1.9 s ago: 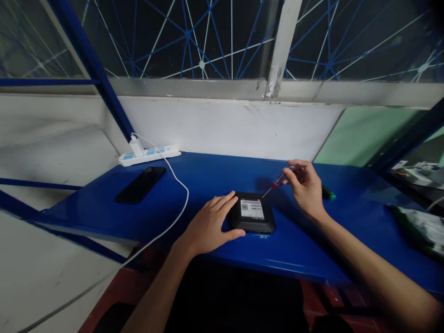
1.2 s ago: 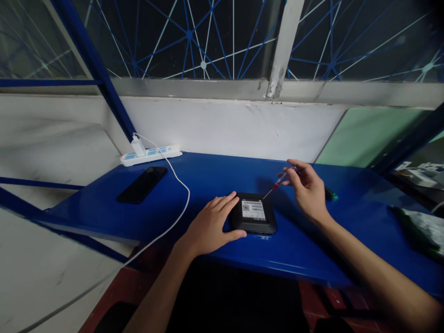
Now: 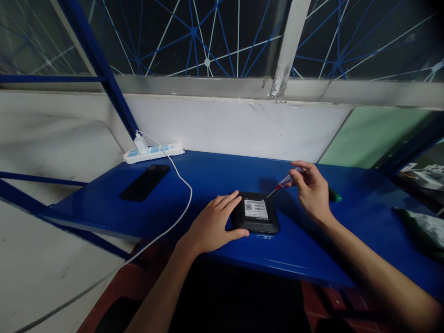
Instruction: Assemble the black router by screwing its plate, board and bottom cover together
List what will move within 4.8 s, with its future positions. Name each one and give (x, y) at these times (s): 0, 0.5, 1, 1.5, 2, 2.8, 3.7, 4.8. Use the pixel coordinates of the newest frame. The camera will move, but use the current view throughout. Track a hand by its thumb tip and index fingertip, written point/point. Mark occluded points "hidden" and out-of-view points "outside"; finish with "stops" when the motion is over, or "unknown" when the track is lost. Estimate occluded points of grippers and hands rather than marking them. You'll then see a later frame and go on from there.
small red screwdriver with clear handle: (282, 184) (281, 184) (282, 182) (282, 182) (285, 184) (281, 193) stops
right hand: (291, 170)/(291, 163) (291, 170)/(290, 162) (294, 170)/(291, 160) (293, 169)/(292, 160) (292, 171)/(295, 160) (281, 182)/(282, 173) (284, 177)/(283, 171) (289, 176)/(283, 173)

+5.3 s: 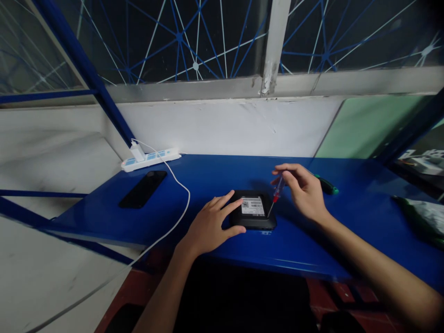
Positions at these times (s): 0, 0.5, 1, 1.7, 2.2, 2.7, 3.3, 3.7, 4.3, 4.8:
small red screwdriver with clear handle: (277, 191) (277, 191) (276, 192) (276, 187) (249, 187) stops
right hand: (283, 172)/(276, 169) (280, 174)/(276, 168) (278, 175)/(274, 169) (275, 175)/(276, 160) (250, 175)/(250, 163) (249, 180)/(249, 167) (257, 176)/(253, 166) stops

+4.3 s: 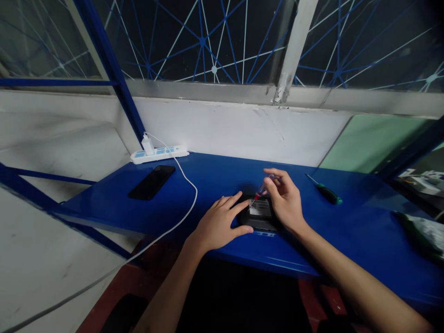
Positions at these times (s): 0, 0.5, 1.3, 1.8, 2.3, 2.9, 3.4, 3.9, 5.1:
small red screwdriver with clear handle: (261, 191) (261, 191) (260, 192) (261, 192) (261, 192) (261, 189) (287, 185) (283, 190) (290, 196)
right hand: (266, 180)/(264, 172) (269, 179)/(264, 170) (266, 179)/(263, 169) (266, 179)/(263, 171) (265, 180)/(263, 171) (265, 179)/(272, 161) (283, 173)/(286, 167) (274, 188)/(275, 182) (323, 190)/(327, 184)

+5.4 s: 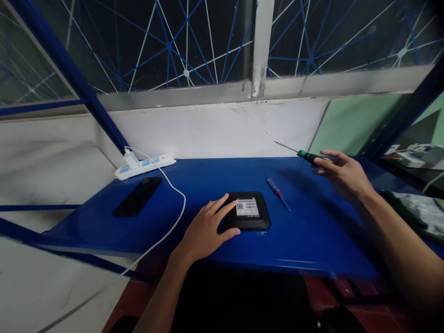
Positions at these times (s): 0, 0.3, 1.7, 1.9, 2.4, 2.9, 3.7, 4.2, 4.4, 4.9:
green and black screwdriver: (310, 157) (298, 170) (292, 183) (292, 183) (299, 189) (320, 224) (309, 231) (306, 226) (304, 226) (307, 232)
left hand: (238, 229)/(236, 202) (238, 229)/(236, 201) (238, 229)/(235, 201) (239, 230)/(235, 201) (238, 230)/(236, 202) (240, 230)/(236, 202) (241, 232)/(235, 197) (241, 239)/(238, 195) (241, 238)/(234, 190) (241, 239)/(235, 190)
right hand: (315, 160)/(321, 153) (304, 166)/(302, 161) (297, 175)/(293, 164) (297, 175)/(294, 164) (305, 188)/(306, 172) (337, 228)/(342, 222) (324, 244)/(316, 228) (320, 233)/(312, 223) (321, 232)/(312, 223) (324, 242)/(319, 234)

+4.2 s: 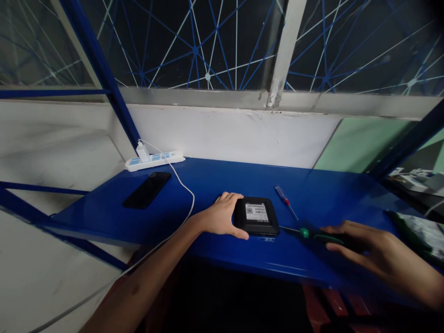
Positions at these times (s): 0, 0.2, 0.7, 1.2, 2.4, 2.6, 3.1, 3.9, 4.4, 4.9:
green and black screwdriver: (317, 236) (316, 235) (317, 242) (316, 240) (335, 218) (321, 200) (318, 199) (313, 197) stops
left hand: (249, 242)/(246, 199) (249, 241)/(243, 194) (249, 242)/(244, 193) (249, 242)/(244, 194) (249, 242)/(245, 194) (249, 242)/(245, 193) (254, 241)/(249, 193) (255, 243)/(255, 197) stops
right hand: (329, 244)/(319, 234) (330, 243)/(319, 234) (331, 253)/(325, 245) (329, 250)/(323, 243) (344, 223)/(339, 218) (326, 204)/(330, 203) (288, 186)/(289, 186) (252, 184)/(266, 203) (260, 211)/(259, 200) (270, 241)/(258, 198)

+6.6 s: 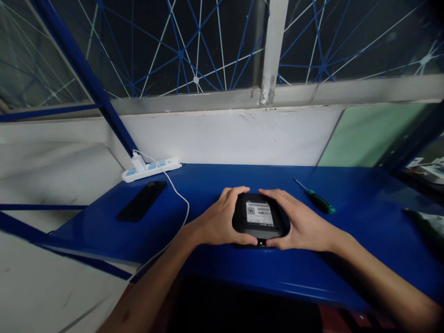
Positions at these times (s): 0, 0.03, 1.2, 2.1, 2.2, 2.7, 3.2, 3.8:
black router bottom cover with white label: (259, 216) (261, 214) (265, 209) (266, 208) (264, 205) (254, 193) (260, 190) (256, 187)
black router shell with green circuit board: (259, 241) (259, 241) (211, 212) (203, 213) stops
left hand: (255, 248)/(248, 189) (255, 247)/(247, 187) (223, 235)/(224, 186) (262, 233)/(279, 189) (260, 230)/(278, 187) (263, 217)/(262, 177) (263, 211)/(257, 169) (254, 203)/(250, 166)
right hand: (270, 244)/(260, 192) (271, 241)/(262, 189) (273, 233)/(267, 187) (274, 233)/(279, 173) (276, 226)/(281, 169) (263, 222)/(265, 167) (260, 218)/(266, 169) (258, 210)/(267, 169)

